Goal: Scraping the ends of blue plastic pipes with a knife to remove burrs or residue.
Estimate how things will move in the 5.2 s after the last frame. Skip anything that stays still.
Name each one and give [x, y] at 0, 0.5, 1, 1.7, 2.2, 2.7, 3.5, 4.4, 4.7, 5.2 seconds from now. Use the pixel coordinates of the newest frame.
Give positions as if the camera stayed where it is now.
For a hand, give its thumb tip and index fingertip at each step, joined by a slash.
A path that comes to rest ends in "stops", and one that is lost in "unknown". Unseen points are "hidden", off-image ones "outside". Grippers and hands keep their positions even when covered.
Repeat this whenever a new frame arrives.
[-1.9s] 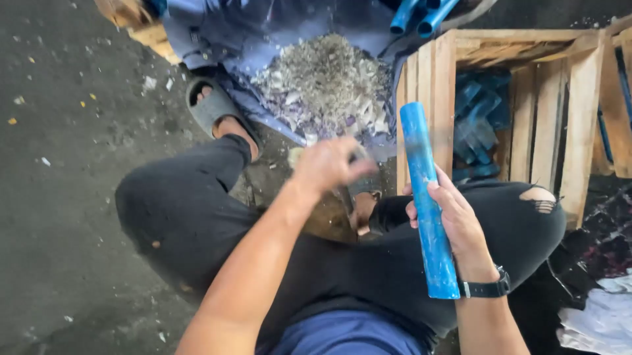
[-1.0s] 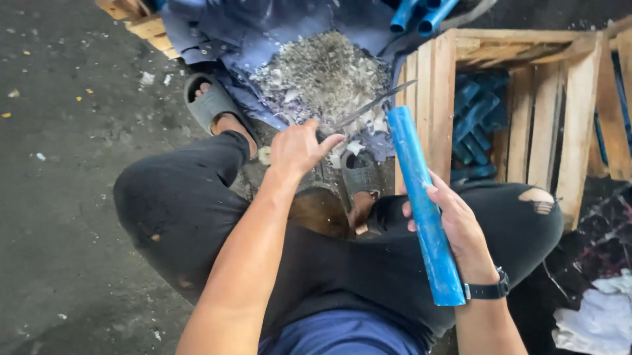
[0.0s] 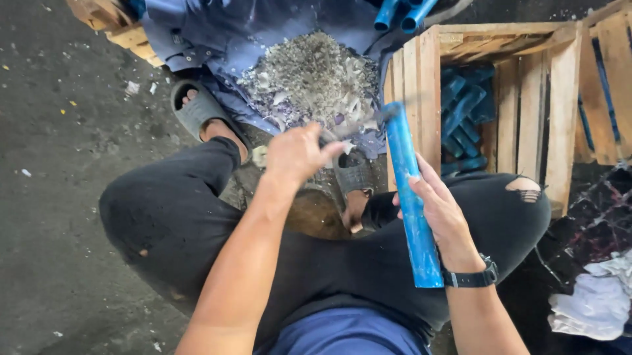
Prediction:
long knife with black wrapped handle: [341, 131] [350, 128] [342, 125] [376, 156] [376, 164] [347, 137] [361, 152] [326, 146] [333, 140] [329, 135]
blue plastic pipe: [411, 195] [415, 195] [415, 199] [416, 198] [415, 202] [420, 207] [422, 205] [421, 208] [421, 208] [417, 194]
left hand: [347, 149]/[319, 142] [349, 155]/[319, 148] [339, 148]/[313, 140] [358, 176]/[341, 161] [354, 176]/[341, 166] [341, 161]/[321, 151] [345, 169]/[332, 156] [321, 151]/[304, 149] [331, 152]/[308, 154] [329, 150]/[305, 138]
right hand: [412, 180]/[412, 153] [424, 182]/[416, 156] [421, 180]/[413, 153] [415, 182]/[408, 157] [415, 183]/[407, 157] [420, 182]/[405, 163] [419, 181]/[406, 162] [421, 185]/[409, 164] [422, 173]/[406, 159] [424, 168]/[408, 161]

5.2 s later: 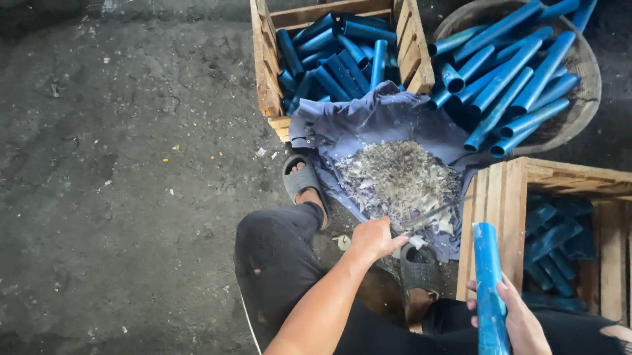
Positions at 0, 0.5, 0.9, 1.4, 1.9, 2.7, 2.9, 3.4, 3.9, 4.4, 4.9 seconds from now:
long knife with black wrapped handle: [410, 225] [321, 164] [74, 192] [59, 214] [92, 199] [476, 269] [466, 269] [448, 245] [417, 219] [439, 228] [435, 238]
blue plastic pipe: [491, 306] [492, 304] [489, 303] [494, 323] [489, 324] [497, 313] [500, 314] [510, 321] [516, 324] [511, 318] [514, 319]
left hand: [407, 237]/[386, 222] [337, 181]/[352, 187] [63, 216]/[87, 176] [38, 238]/[61, 194] [75, 214]/[92, 183] [446, 281]/[441, 258] [436, 277]/[427, 255] [424, 256]/[413, 241] [406, 237]/[392, 226] [421, 244]/[410, 229] [429, 255]/[414, 241]
right hand: [501, 281]/[484, 270] [503, 287]/[488, 271] [498, 279]/[483, 270] [503, 291]/[489, 274] [497, 294]/[484, 273] [508, 287]/[493, 279] [510, 286]/[494, 273] [518, 292]/[496, 273] [526, 294]/[501, 273] [525, 294]/[508, 273] [527, 287]/[495, 280]

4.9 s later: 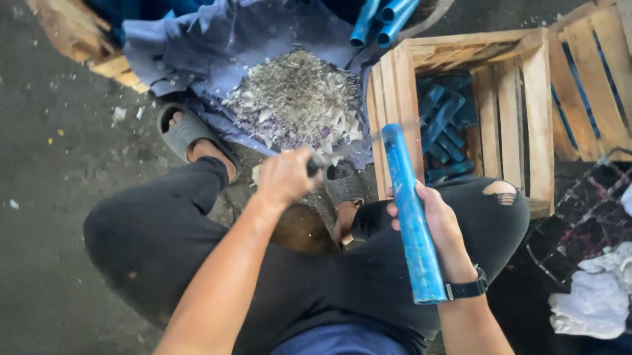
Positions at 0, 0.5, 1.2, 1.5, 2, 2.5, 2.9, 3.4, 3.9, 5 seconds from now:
long knife with black wrapped handle: [331, 158] [325, 154] [348, 163] [361, 173] [353, 165] [324, 158] [320, 152] [356, 165] [340, 162] [311, 135]
blue plastic pipe: [411, 214] [408, 209] [408, 215] [403, 212] [403, 212] [405, 207] [404, 200] [405, 199] [403, 206] [398, 208]
left hand: [329, 178]/[312, 167] [328, 172]/[309, 163] [333, 182]/[319, 170] [335, 193]/[321, 172] [329, 186]/[318, 169] [319, 173]/[304, 161] [318, 171]/[296, 159] [334, 177]/[327, 167] [325, 180]/[309, 167] [307, 157]/[283, 152]
right hand: [416, 180]/[390, 182] [416, 182]/[396, 173] [410, 188]/[393, 171] [407, 186]/[393, 169] [407, 189]/[398, 166] [410, 187]/[402, 169] [411, 182]/[405, 164] [412, 181]/[406, 161] [407, 185]/[395, 163] [400, 188]/[396, 161]

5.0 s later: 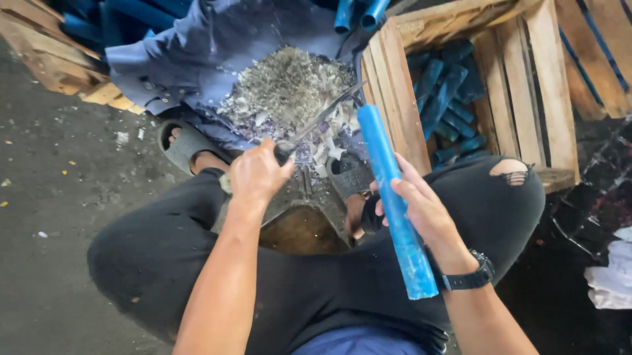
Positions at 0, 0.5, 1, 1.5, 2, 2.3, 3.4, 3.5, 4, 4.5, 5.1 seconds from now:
long knife with black wrapped handle: [299, 136] [312, 141] [318, 143] [317, 140] [320, 143] [352, 168] [314, 136] [353, 159] [297, 109] [347, 146] [322, 147]
blue plastic pipe: [395, 202] [404, 203] [403, 201] [403, 203] [405, 201] [402, 201] [405, 194] [402, 196] [517, 121] [398, 180] [416, 226]
left hand: [298, 160]/[274, 158] [310, 164]/[291, 157] [313, 167]/[293, 161] [309, 167]/[289, 157] [316, 170]/[297, 161] [330, 188]/[317, 174] [315, 163]/[295, 158] [332, 185]/[314, 168] [300, 139]/[272, 124] [334, 172]/[324, 163] [318, 171]/[296, 166]
right hand: [393, 182]/[388, 153] [403, 176]/[389, 157] [403, 174]/[387, 158] [406, 176]/[393, 153] [408, 173]/[392, 153] [406, 172]/[389, 154] [410, 168]/[388, 156] [407, 165]/[383, 163] [594, 151]/[541, 101] [403, 151]/[377, 161] [412, 194]/[391, 184]

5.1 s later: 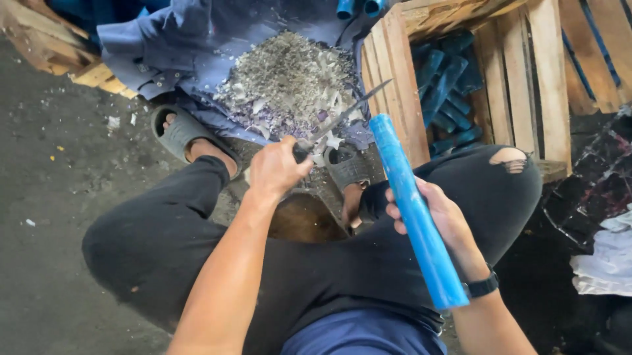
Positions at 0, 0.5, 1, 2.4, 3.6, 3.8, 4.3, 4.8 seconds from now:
long knife with black wrapped handle: [321, 134] [306, 137] [316, 142] [389, 205] [312, 125] [367, 170] [387, 193] [380, 182]
blue plastic pipe: [415, 212] [410, 207] [408, 209] [400, 202] [401, 204] [398, 203] [399, 198] [400, 199]
left hand: [317, 158]/[295, 154] [299, 163]/[281, 154] [311, 165]/[297, 155] [347, 215]/[343, 188] [306, 152]/[284, 146] [345, 193]/[326, 169] [354, 202]/[343, 178] [350, 190]/[336, 175]
right hand: [412, 180]/[391, 171] [405, 175]/[389, 166] [402, 173]/[385, 173] [396, 168]/[377, 180] [400, 176]/[375, 166] [396, 173]/[369, 183] [403, 172]/[380, 164] [399, 176]/[378, 169]

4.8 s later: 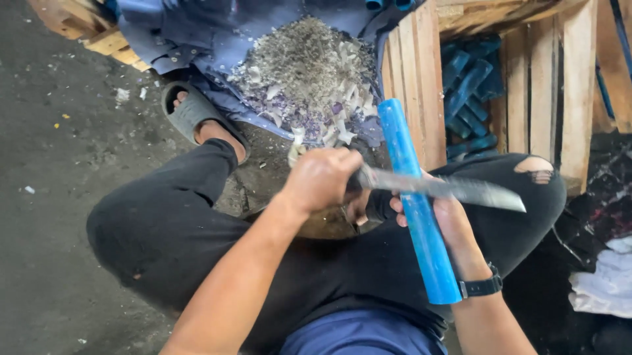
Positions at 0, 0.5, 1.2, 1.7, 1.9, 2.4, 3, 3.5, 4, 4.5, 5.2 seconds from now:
long knife with black wrapped handle: [397, 181] [399, 188] [357, 136] [381, 164] [385, 161] [360, 139] [392, 180] [405, 209] [406, 209] [399, 202] [326, 115]
left hand: [365, 186]/[352, 169] [364, 186]/[349, 173] [336, 156]/[322, 144] [347, 168]/[337, 158] [349, 170]/[339, 159] [346, 159]/[325, 146] [358, 181]/[347, 169] [377, 214]/[360, 183] [377, 215]/[358, 185] [378, 209]/[354, 180] [315, 139]/[291, 129]
right hand: [419, 178]/[395, 168] [416, 175]/[395, 161] [421, 176]/[399, 160] [421, 177]/[400, 163] [418, 175]/[393, 164] [419, 178]/[396, 164] [420, 175]/[398, 168] [422, 179]/[403, 167] [416, 171]/[393, 175] [418, 174]/[400, 162] [425, 177]/[406, 158]

